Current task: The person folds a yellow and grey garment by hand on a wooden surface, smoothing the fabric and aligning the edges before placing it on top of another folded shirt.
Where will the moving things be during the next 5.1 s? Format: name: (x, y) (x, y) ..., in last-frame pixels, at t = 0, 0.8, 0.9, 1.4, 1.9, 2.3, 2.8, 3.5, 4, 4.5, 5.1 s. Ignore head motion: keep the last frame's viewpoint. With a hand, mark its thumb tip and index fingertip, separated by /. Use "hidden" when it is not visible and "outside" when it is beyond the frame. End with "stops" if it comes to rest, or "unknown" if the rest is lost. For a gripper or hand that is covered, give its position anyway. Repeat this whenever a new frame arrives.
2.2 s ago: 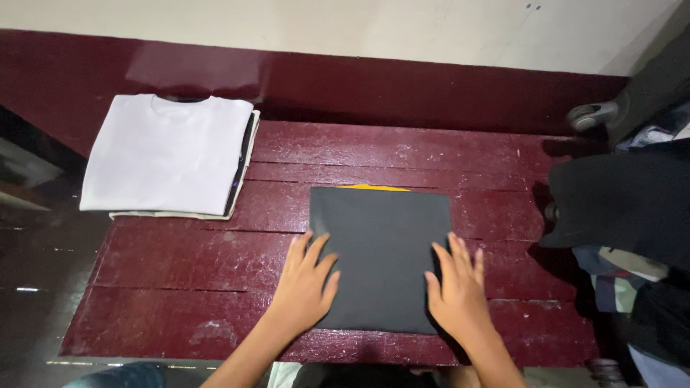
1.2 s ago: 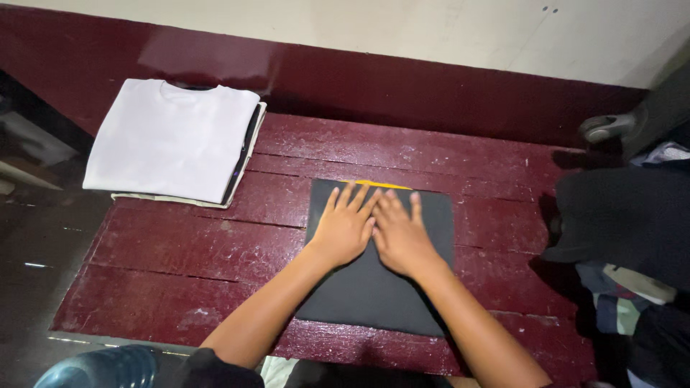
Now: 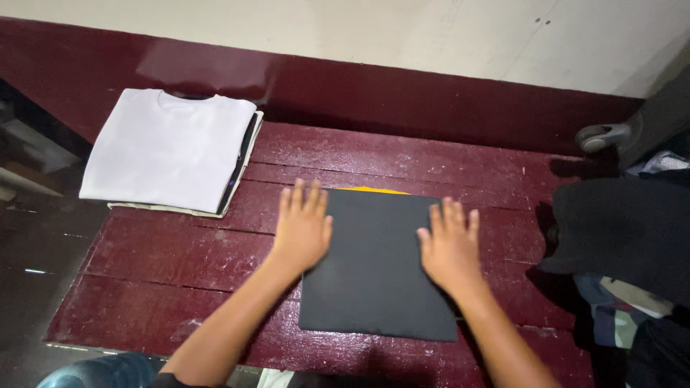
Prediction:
yellow and grey T-shirt: (378, 261) (380, 258) (380, 250) (382, 240) (384, 243) (374, 240) (384, 238) (382, 245) (379, 247) stops
left hand: (331, 217)/(323, 184) (366, 278)/(367, 241) (361, 268)/(365, 233) (372, 279)/(376, 242) (332, 271)/(342, 243) (453, 223)/(456, 198) (463, 223)/(462, 187) (308, 281)/(305, 242) (301, 282)/(295, 282) (316, 232)/(304, 229) (319, 191)/(305, 196)
right hand: (419, 233)/(432, 206) (372, 297)/(375, 259) (384, 289)/(382, 254) (389, 277)/(400, 241) (449, 299)/(459, 265) (406, 273)/(427, 243) (410, 356)/(428, 305) (427, 320)/(431, 306) (450, 294)/(460, 286) (450, 251)/(464, 246) (447, 205)/(458, 201)

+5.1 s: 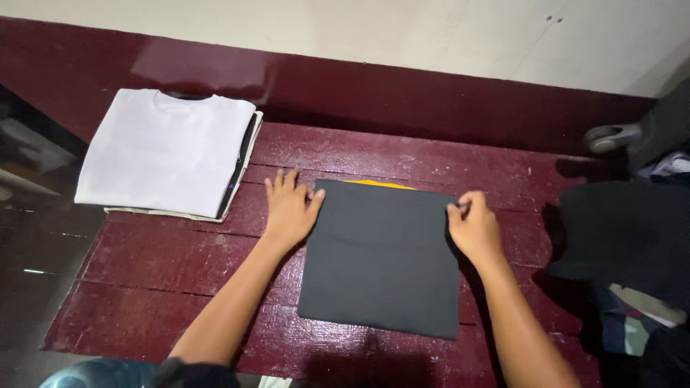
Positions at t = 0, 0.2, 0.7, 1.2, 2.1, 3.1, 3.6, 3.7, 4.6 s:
yellow and grey T-shirt: (382, 255) (383, 257) (386, 253) (384, 254) (384, 252) (394, 262) (380, 261) stops
left hand: (321, 194)/(307, 199) (318, 181)/(311, 182) (378, 219)/(377, 190) (331, 208)/(326, 180) (361, 224)/(363, 195) (333, 291)/(327, 254) (356, 262)/(357, 228) stops
right hand: (451, 208)/(463, 203) (450, 200)/(461, 192) (382, 222)/(383, 191) (442, 214)/(457, 188) (359, 317)/(368, 273) (448, 304)/(459, 268) (366, 288)/(367, 252) (386, 276)/(387, 244) (426, 213)/(432, 189)

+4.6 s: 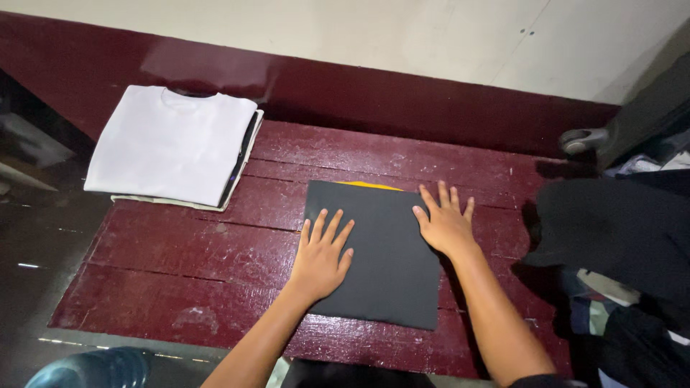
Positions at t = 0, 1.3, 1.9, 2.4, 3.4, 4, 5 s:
left hand: (350, 251)/(350, 220) (316, 178)/(314, 178) (317, 181)/(312, 182) (370, 218)/(368, 191) (436, 226)/(439, 209) (438, 244)/(437, 233) (356, 270)/(357, 237)
right hand: (417, 208)/(423, 187) (444, 194)/(440, 189) (445, 196)/(442, 195) (392, 230)/(390, 202) (423, 294)/(436, 267) (406, 352)/(421, 318) (373, 273)/(371, 242)

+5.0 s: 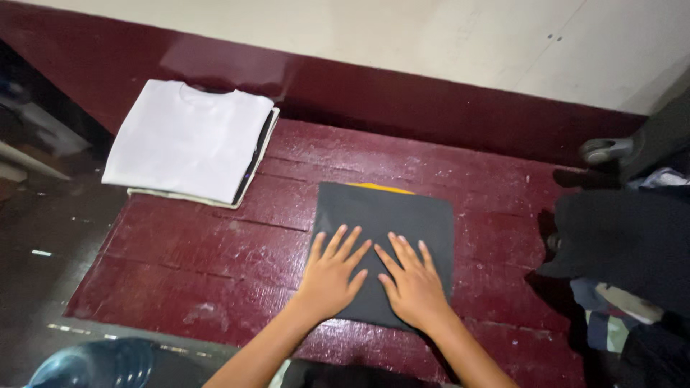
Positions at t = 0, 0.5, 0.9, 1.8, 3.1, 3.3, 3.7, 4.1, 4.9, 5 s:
yellow and grey T-shirt: (381, 254) (384, 257) (381, 258) (388, 241) (390, 272) (392, 269) (389, 269) (402, 249) (403, 284) (400, 285)
left hand: (365, 274)/(367, 240) (377, 234)/(378, 206) (339, 223)/(336, 196) (364, 256)/(363, 222) (374, 279)/(370, 249) (393, 228)/(396, 201) (376, 222)/(372, 192) (344, 250)/(334, 222) (382, 296)/(383, 263) (368, 293)/(368, 257)
right hand: (382, 277)/(381, 245) (385, 243)/(391, 210) (428, 235)/(437, 210) (399, 260)/(403, 224) (442, 266)/(463, 239) (400, 241)/(409, 210) (449, 239)/(465, 215) (412, 313)/(403, 292) (401, 314)/(403, 279) (427, 312)/(433, 279)

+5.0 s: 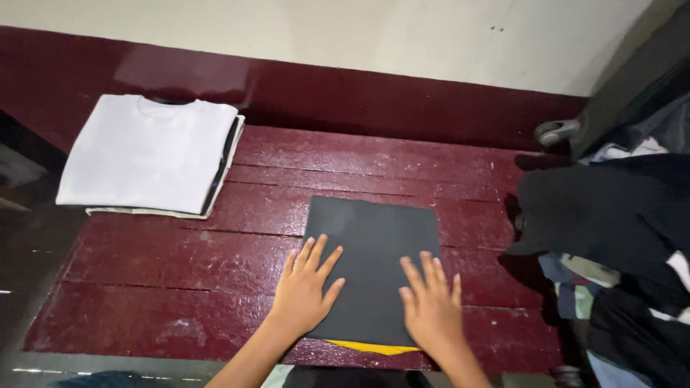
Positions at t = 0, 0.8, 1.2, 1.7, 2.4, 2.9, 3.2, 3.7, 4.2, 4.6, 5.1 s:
yellow and grey T-shirt: (372, 269) (366, 262) (366, 258) (364, 242) (363, 241) (362, 243) (364, 238) (367, 245) (364, 244) (367, 241) (384, 248)
left hand: (341, 281)/(338, 246) (352, 219)/(355, 189) (340, 204)/(336, 174) (329, 194)/(316, 167) (328, 254)/(323, 223) (299, 265)/(302, 229) (351, 238)/(351, 207) (339, 222)/(331, 197) (318, 201)/(315, 171) (347, 218)/(353, 192) (362, 249)/(359, 234)
right hand: (401, 292)/(404, 260) (375, 229)/(376, 200) (389, 216)/(401, 186) (403, 208)/(418, 179) (390, 256)/(399, 226) (418, 262)/(423, 229) (365, 252)/(369, 218) (399, 221)/(412, 195) (414, 204)/(415, 177) (358, 287)/(349, 250) (391, 272)/(394, 241)

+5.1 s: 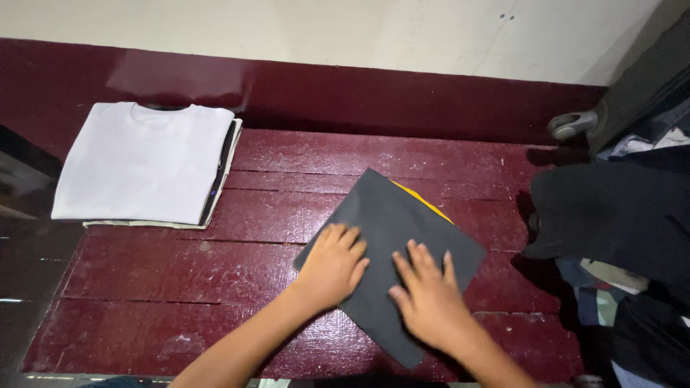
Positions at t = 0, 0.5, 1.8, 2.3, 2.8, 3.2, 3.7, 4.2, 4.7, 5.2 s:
yellow and grey T-shirt: (390, 262) (390, 258) (386, 256) (389, 260) (398, 217) (408, 205) (389, 229) (368, 263) (390, 262) (384, 274)
left hand: (367, 264)/(364, 247) (348, 263)/(336, 252) (313, 218)/(305, 193) (348, 203)/(336, 192) (354, 172)/(351, 159) (331, 242)/(347, 236) (314, 265)/(321, 260) (401, 298)/(399, 260) (353, 289)/(344, 246) (326, 278)/(312, 251)
right hand: (398, 286)/(401, 254) (421, 266)/(418, 241) (445, 258)/(443, 238) (423, 209)/(428, 193) (461, 188)/(462, 162) (472, 267)/(458, 246) (436, 302)/(431, 293) (413, 266)/(402, 245) (409, 290)/(408, 256) (446, 279)/(450, 259)

